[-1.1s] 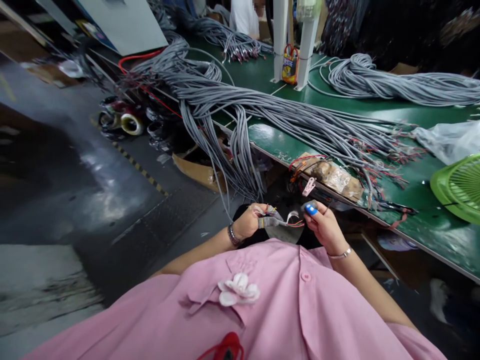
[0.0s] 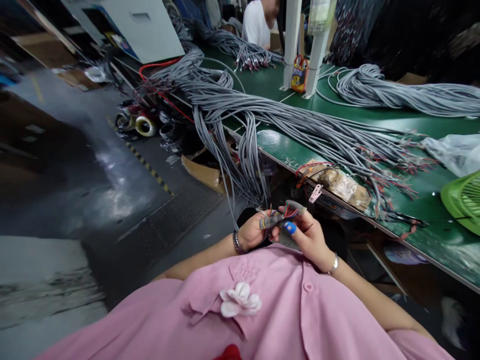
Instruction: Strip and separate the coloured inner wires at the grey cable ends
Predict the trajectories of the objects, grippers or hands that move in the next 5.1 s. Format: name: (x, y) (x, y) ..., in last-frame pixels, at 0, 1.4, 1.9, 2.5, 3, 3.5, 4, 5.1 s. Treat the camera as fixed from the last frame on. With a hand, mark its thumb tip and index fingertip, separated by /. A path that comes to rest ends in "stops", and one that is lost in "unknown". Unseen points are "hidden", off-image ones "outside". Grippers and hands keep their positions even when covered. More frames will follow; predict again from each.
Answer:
grey cable with coloured inner wires: (273, 219) (295, 201) (297, 200) (291, 221) (293, 211) (297, 206) (296, 206) (293, 224)
left hand: (275, 218)/(280, 221) (300, 207)/(299, 204) (305, 207)/(301, 205) (298, 225)/(297, 224) (298, 216)/(297, 212) (302, 211)/(302, 206) (302, 211)/(302, 207) (299, 226)/(301, 225)
right hand: (289, 225)/(286, 209) (324, 192)/(315, 202) (323, 187)/(316, 199) (327, 195)/(314, 205) (325, 189)/(313, 198) (322, 188)/(318, 199) (322, 188)/(316, 198) (324, 204)/(315, 208)

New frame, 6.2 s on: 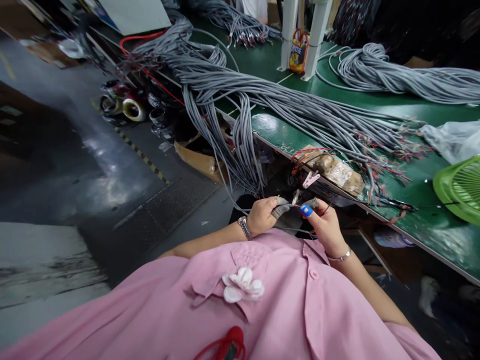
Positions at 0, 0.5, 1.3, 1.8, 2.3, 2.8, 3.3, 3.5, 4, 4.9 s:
grey cable with coloured inner wires: (285, 206) (276, 210) (276, 208) (281, 212) (289, 191) (291, 197) (278, 210) (280, 210) (259, 208) (259, 208)
left hand: (288, 210)/(287, 208) (281, 213)/(277, 218) (274, 207)/(275, 210) (287, 215)/(290, 212) (297, 189)/(297, 189) (301, 192)/(298, 194) (287, 207)/(287, 208) (286, 208)/(290, 201) (302, 149)/(308, 143) (315, 136)/(308, 130)
right hand: (303, 208)/(304, 211) (286, 218)/(281, 212) (294, 212)/(291, 198) (316, 190)/(316, 201) (319, 172)/(311, 183) (323, 169)/(308, 180) (323, 179)/(312, 189) (322, 183)/(312, 193) (344, 180)/(340, 178) (344, 180)/(346, 190)

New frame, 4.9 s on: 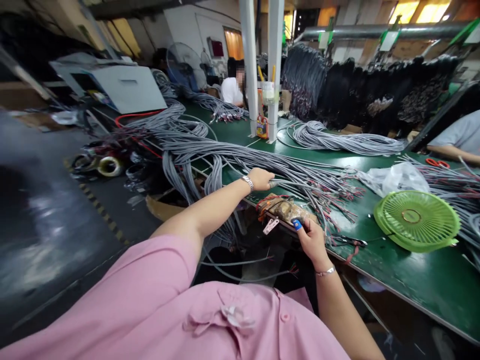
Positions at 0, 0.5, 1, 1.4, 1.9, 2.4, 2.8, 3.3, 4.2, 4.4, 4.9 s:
grey cable with coloured inner wires: (276, 181) (235, 239) (211, 257) (249, 250) (255, 245) (247, 247) (236, 248) (239, 256) (239, 246) (238, 245) (222, 245)
grey cable with coloured inner wires: (276, 184) (234, 245) (207, 258) (247, 249) (242, 239) (228, 247) (214, 249) (211, 249) (222, 246) (225, 245) (198, 243)
left hand: (275, 185)/(269, 181) (248, 230)/(244, 230) (224, 282)/(232, 279) (257, 267)/(250, 273) (243, 245)/(247, 251) (243, 250)/(246, 251) (231, 251)/(233, 258) (234, 264)/(238, 268) (241, 251)/(238, 256) (242, 249)/(242, 252) (223, 248)/(226, 248)

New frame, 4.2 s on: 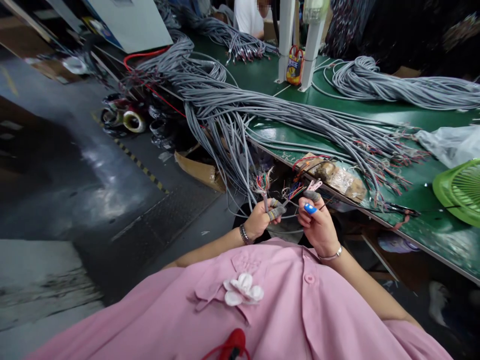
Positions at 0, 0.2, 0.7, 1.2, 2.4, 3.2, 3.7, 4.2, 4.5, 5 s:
grey cable with coloured inner wires: (282, 205) (283, 204) (267, 202) (260, 208) (260, 205) (274, 222) (278, 209) (272, 204) (285, 193) (299, 192)
grey cable with coloured inner wires: (265, 203) (268, 202) (243, 198) (230, 199) (230, 200) (247, 211) (251, 200) (248, 194) (261, 183) (284, 183)
left hand: (286, 209)/(280, 213) (287, 208)/(283, 210) (269, 206)/(269, 205) (258, 215)/(264, 216) (257, 207)/(261, 210) (273, 228)/(277, 228) (275, 209)/(279, 207) (271, 206)/(274, 205) (283, 194)/(285, 192) (298, 195)/(299, 193)
right hand: (305, 205)/(306, 198) (295, 215)/(295, 209) (286, 230)/(284, 232) (269, 209)/(267, 185) (271, 211)/(271, 196) (294, 226)/(293, 231) (315, 210)/(312, 220) (305, 211)/(306, 223) (323, 190)/(311, 200) (321, 181)/(315, 193)

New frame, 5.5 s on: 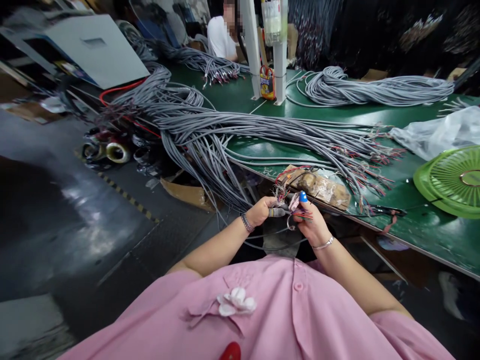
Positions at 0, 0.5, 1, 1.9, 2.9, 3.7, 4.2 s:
grey cable with coloured inner wires: (285, 210) (278, 223) (266, 235) (271, 227) (277, 225) (272, 217) (282, 210)
grey cable with coloured inner wires: (276, 201) (256, 220) (243, 238) (254, 245) (277, 252) (237, 220) (262, 209)
left hand: (286, 215)/(288, 211) (277, 226)/(280, 224) (265, 237)/(268, 233) (268, 233)/(265, 221) (275, 235)/(276, 229) (263, 224)/(267, 223) (282, 214)/(282, 215)
right hand: (301, 194)/(297, 205) (310, 199)/(299, 209) (305, 210)/(297, 218) (286, 241)/(294, 252) (282, 226)/(290, 235) (302, 205)/(295, 219) (303, 193)/(296, 205)

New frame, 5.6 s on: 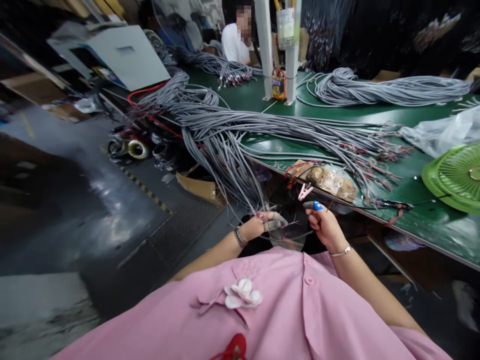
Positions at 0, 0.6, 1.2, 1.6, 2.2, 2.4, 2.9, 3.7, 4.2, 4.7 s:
grey cable with coloured inner wires: (263, 216) (286, 225) (267, 216) (269, 217) (278, 225) (273, 214) (280, 218) (259, 204) (276, 216) (271, 216)
left hand: (282, 225)/(285, 226) (292, 238)/(291, 232) (270, 225)/(271, 226) (269, 228)/(270, 229) (276, 232)/(281, 239) (276, 220)/(277, 225) (285, 224)/(279, 232) (264, 207)/(265, 212) (279, 220)/(276, 224) (271, 219)/(266, 221)
right hand: (315, 205)/(309, 208) (290, 224)/(294, 222) (283, 211)/(281, 207) (279, 205)/(282, 202) (271, 214)/(275, 215) (289, 215)/(288, 212) (289, 211)/(292, 203) (280, 233)/(274, 228) (283, 214)/(288, 222) (280, 231)/(284, 235)

